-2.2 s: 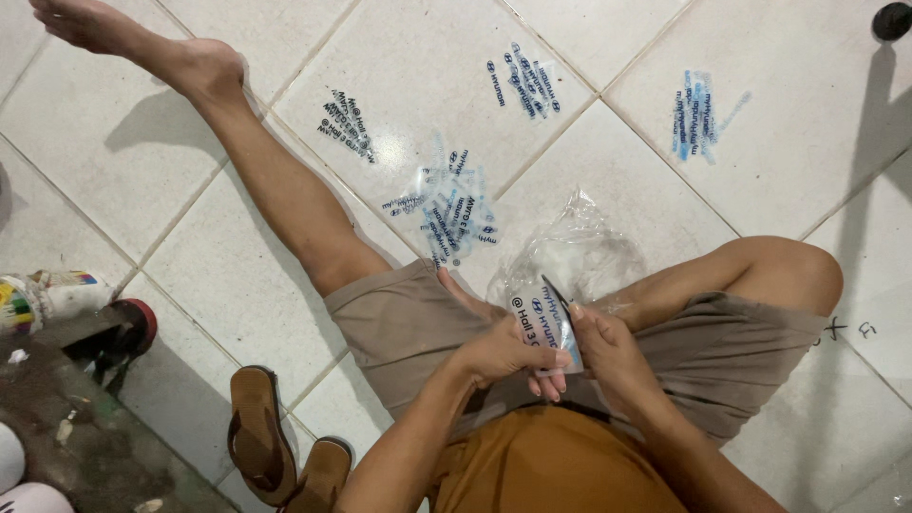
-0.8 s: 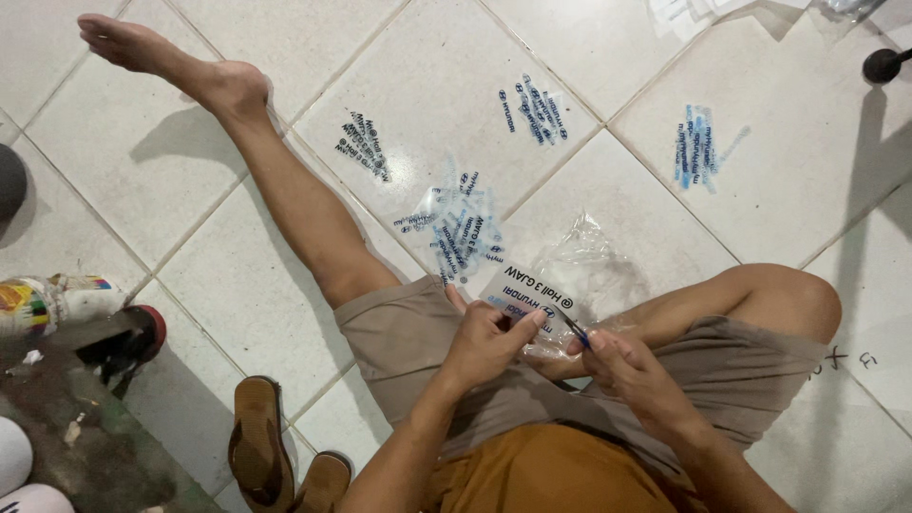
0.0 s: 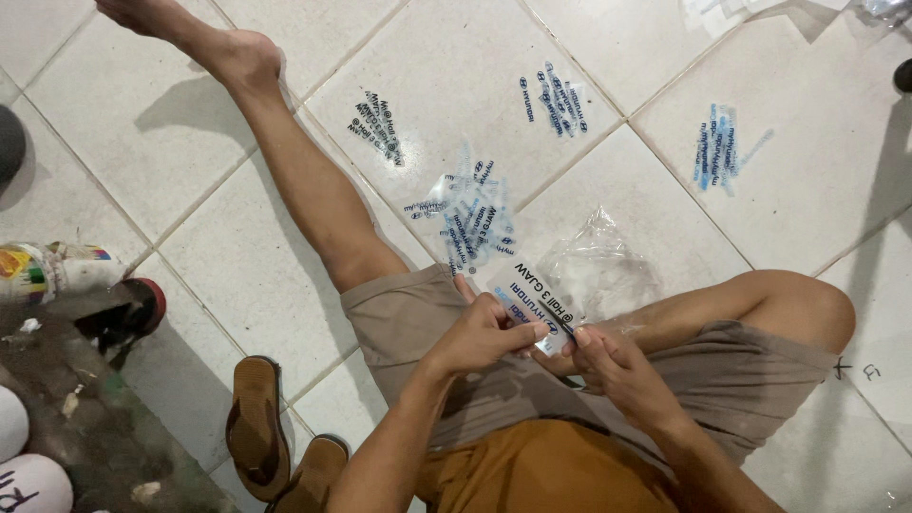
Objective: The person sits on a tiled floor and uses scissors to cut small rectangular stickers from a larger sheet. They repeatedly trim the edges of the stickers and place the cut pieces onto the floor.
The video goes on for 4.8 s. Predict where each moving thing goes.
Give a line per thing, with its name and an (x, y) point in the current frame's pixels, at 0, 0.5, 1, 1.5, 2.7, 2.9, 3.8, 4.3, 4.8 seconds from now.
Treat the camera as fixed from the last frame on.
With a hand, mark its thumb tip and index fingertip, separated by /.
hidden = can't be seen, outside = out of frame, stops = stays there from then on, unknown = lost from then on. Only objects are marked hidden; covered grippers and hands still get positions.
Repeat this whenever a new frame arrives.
blue-handled thread snips: (564, 328) (507, 288) (380, 133) (385, 141) (511, 214) (511, 215) (525, 210) (525, 200) (546, 178)
clear three-line Hyundai sticker sheet: (532, 305) (485, 289) (366, 137) (362, 149) (458, 168) (460, 167) (497, 179) (510, 189) (537, 183)
left hand: (547, 328)/(534, 349) (506, 319)/(502, 323) (388, 170)/(381, 177) (383, 177)/(381, 184) (480, 199)/(478, 210) (480, 200)/(478, 211) (490, 183)/(490, 197) (503, 187)/(501, 203) (530, 175)/(526, 193)
right hand: (581, 330)/(566, 357) (506, 279)/(512, 316) (390, 131)/(393, 163) (377, 157)/(388, 166) (529, 214)/(515, 244) (529, 215)/(514, 245) (540, 205)/(523, 235) (545, 205)/(525, 236) (555, 179)/(540, 212)

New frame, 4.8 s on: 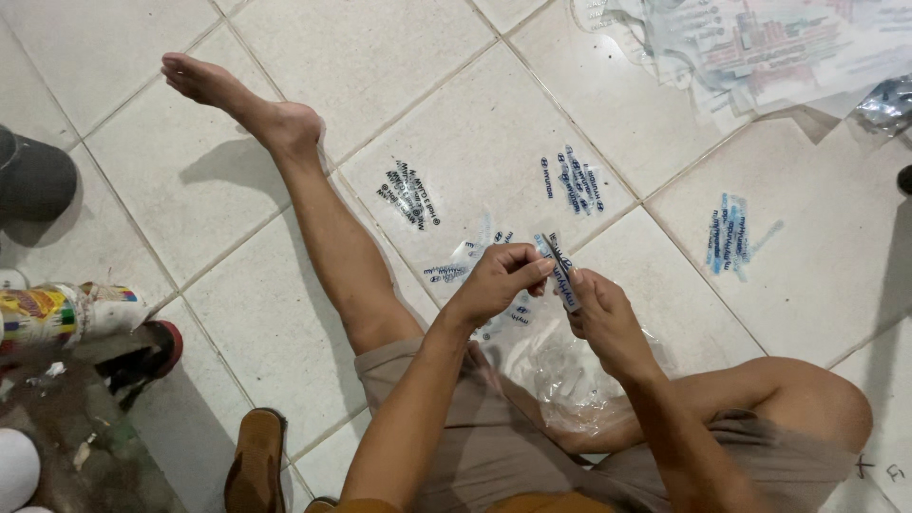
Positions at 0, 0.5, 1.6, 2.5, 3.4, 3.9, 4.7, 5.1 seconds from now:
blue-handled thread snips: (566, 265) (579, 195) (744, 227) (739, 210) (646, 361) (628, 378) (611, 423) (693, 375)
clear three-line Hyundai sticker sheet: (557, 271) (574, 199) (727, 223) (751, 198) hidden hidden hidden hidden
small Hyundai logo sticker strip: hidden hidden (606, 103) (624, 159) (605, 353) (614, 367) (600, 410) (568, 217)
left hand: (550, 262)/(546, 279) (571, 200)/(564, 206) (600, 134)/(591, 106) (621, 162)/(616, 162) (609, 350)/(610, 365) (624, 365)/(621, 381) (605, 409)/(603, 424) (578, 216)/(573, 215)
right hand: (574, 267)/(558, 296) (585, 191)/(567, 215) (723, 237)/(727, 250) (726, 213)/(710, 209) (673, 349)/(611, 360) (648, 389)/(611, 400) (624, 431)/(611, 460) (712, 382)/(669, 389)

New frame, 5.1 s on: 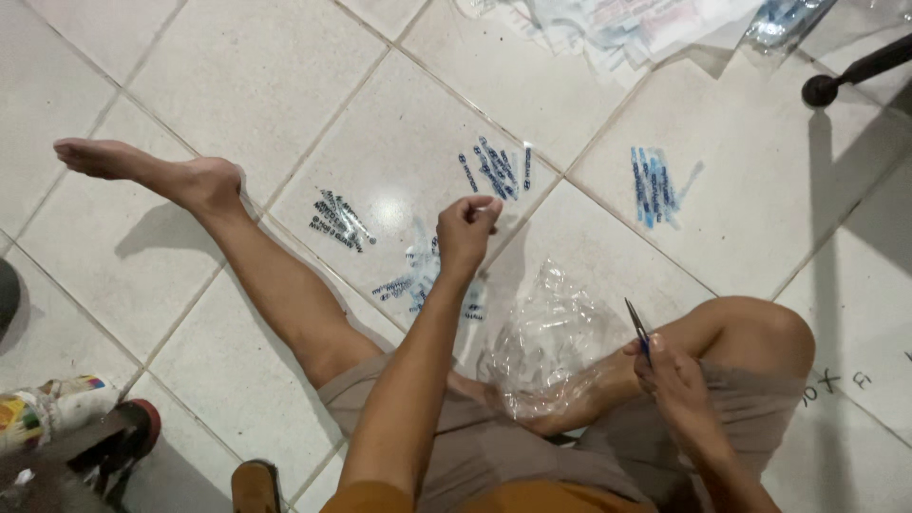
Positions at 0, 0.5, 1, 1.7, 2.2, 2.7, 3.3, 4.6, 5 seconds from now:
blue-handled thread snips: (640, 332) (645, 305) (643, 286) (574, 271) (569, 297) (583, 341) (604, 384) (655, 262) (669, 285)
small Hyundai logo sticker strip: (527, 168) (527, 168) (513, 161) (535, 257) (534, 288) (550, 331) (520, 352) (467, 185) hidden
left hand: (496, 204)/(494, 203) (541, 174)/(514, 160) (513, 165)/(510, 154) (531, 264)/(534, 260) (530, 298)/(533, 289) (545, 341)/(549, 332) (515, 357)/(519, 360) (465, 198)/(466, 183) (503, 156)/(489, 145)
right hand: (656, 335)/(622, 350) (660, 308)/(632, 320) (657, 289)/(628, 303) (591, 270)/(562, 292) (589, 296)/(565, 327) (604, 340)/(579, 373) (620, 388)/(618, 419) (639, 269)/(647, 299) (660, 291)/(652, 303)

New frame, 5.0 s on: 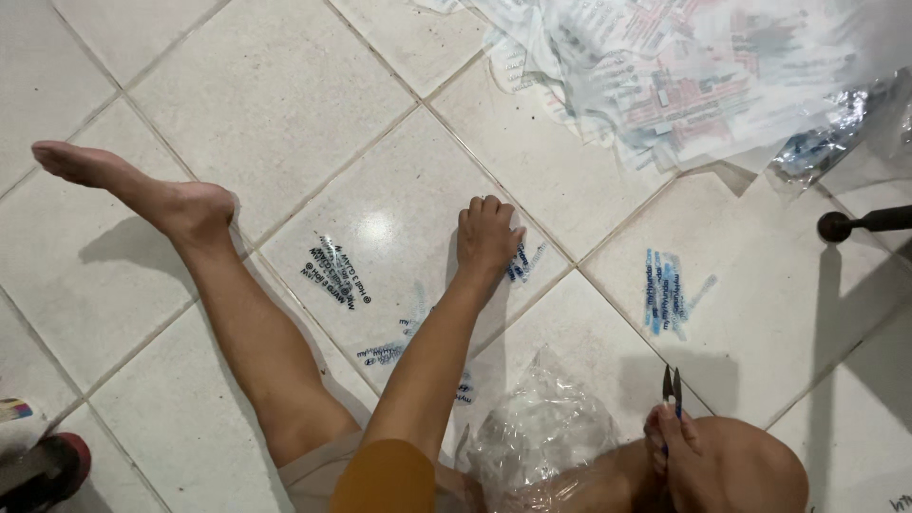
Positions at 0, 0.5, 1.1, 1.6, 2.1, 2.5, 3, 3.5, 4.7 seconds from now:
blue-handled thread snips: (673, 399) (640, 357) (527, 211) (535, 206) (588, 280) (581, 387) (563, 413) (563, 460) (632, 459)
small Hyundai logo sticker strip: hidden hidden (511, 227) (500, 222) (548, 300) (536, 370) (519, 404) (542, 462) (504, 298)
left hand: (521, 231)/(508, 216) (516, 226)/(511, 226) (515, 229)/(510, 228) (498, 230)/(501, 217) (555, 316)/(549, 307) (538, 377)/(540, 396) (526, 414)/(536, 434) (549, 469)/(556, 496) (508, 302)/(486, 325)
right hand: (663, 404)/(653, 414) (625, 363)/(608, 372) (517, 228)/(517, 226) (521, 221)/(525, 233) (558, 291)/(558, 296) (592, 391)/(558, 397) (578, 423)/(549, 435) (578, 471)/(552, 486) (648, 466)/(622, 477)

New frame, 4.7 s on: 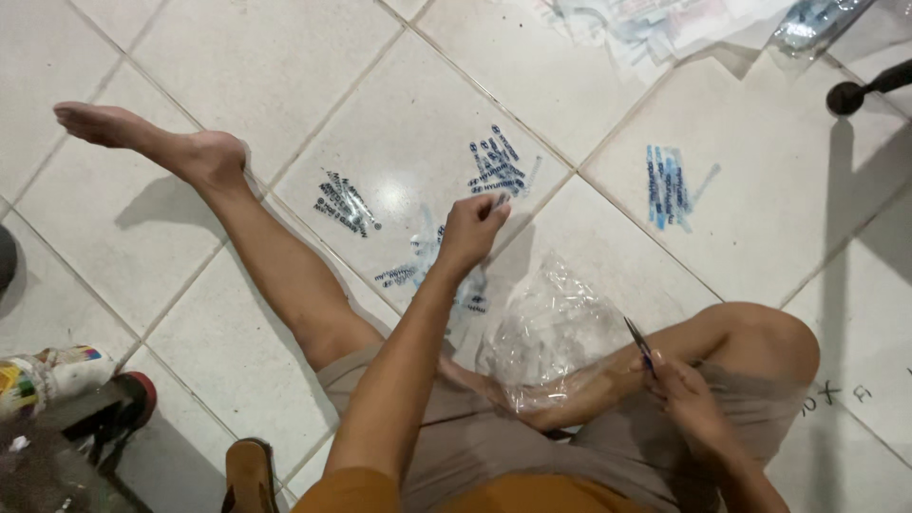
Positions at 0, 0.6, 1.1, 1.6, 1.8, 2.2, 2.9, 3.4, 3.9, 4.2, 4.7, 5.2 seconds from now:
blue-handled thread snips: (643, 349) (648, 354) (654, 338) (591, 289) (590, 296) (586, 302) (594, 347) (589, 362) (592, 387) (638, 371) (647, 370) (652, 369)
small Hyundai logo sticker strip: hidden (502, 127) (509, 139) (546, 257) (546, 272) (552, 290) (560, 330) (560, 351) (556, 369) (523, 298) (443, 170) hidden
left hand: (507, 205)/(487, 225) (496, 141)/(506, 136) (500, 141)/(506, 137) (536, 265)/(542, 271) (537, 278)/(542, 286) (545, 294)/(548, 303) (550, 335)/(553, 345) (555, 353)/(556, 363) (549, 369)/(549, 383) (515, 308)/(519, 309) (445, 167)/(438, 162) (534, 227)/(530, 188)
right hand: (658, 352)/(634, 367) (661, 351)/(632, 369) (669, 341)/(637, 350) (607, 295)/(574, 314) (604, 301)/(574, 319) (598, 309)/(574, 324) (611, 357)/(583, 371) (606, 371)/(576, 385) (608, 397)/(591, 418) (653, 381)/(628, 391) (660, 376)/(636, 383) (667, 375)/(635, 381)

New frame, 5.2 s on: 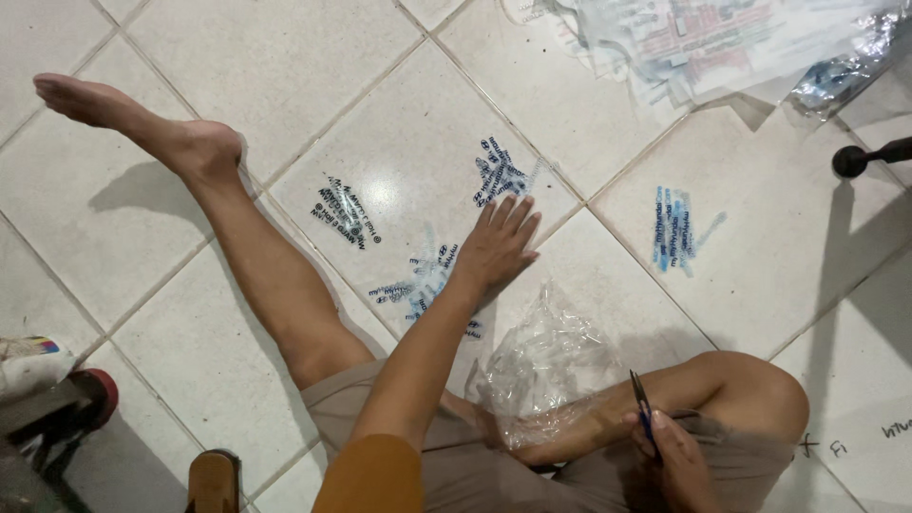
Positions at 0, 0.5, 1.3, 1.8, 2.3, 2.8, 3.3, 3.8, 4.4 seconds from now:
blue-handled thread snips: (643, 406) (642, 401) (648, 407) (605, 402) (534, 361) (471, 347) (512, 376) (566, 396) (539, 423)
translucent two-line Hyundai sticker sheet: hidden hidden (427, 302) (423, 309) (404, 345) (423, 345) (460, 378) (457, 367) (488, 410)
left hand: (539, 253)/(538, 213) (532, 220)/(528, 186) (423, 315)/(411, 295) (403, 308)/(399, 327) (369, 329)/(373, 313) (385, 333)/(391, 316) (420, 373)/(457, 368) (499, 396)/(516, 420) (530, 425)/(529, 466)
right hand: (657, 414)/(624, 416) (654, 408)/(623, 407) (658, 409)/(628, 410) (614, 405)/(585, 410) (523, 374)/(514, 375) (449, 366)/(460, 373) (486, 401)/(498, 411) (581, 394)/(539, 398) (558, 435)/(526, 453)

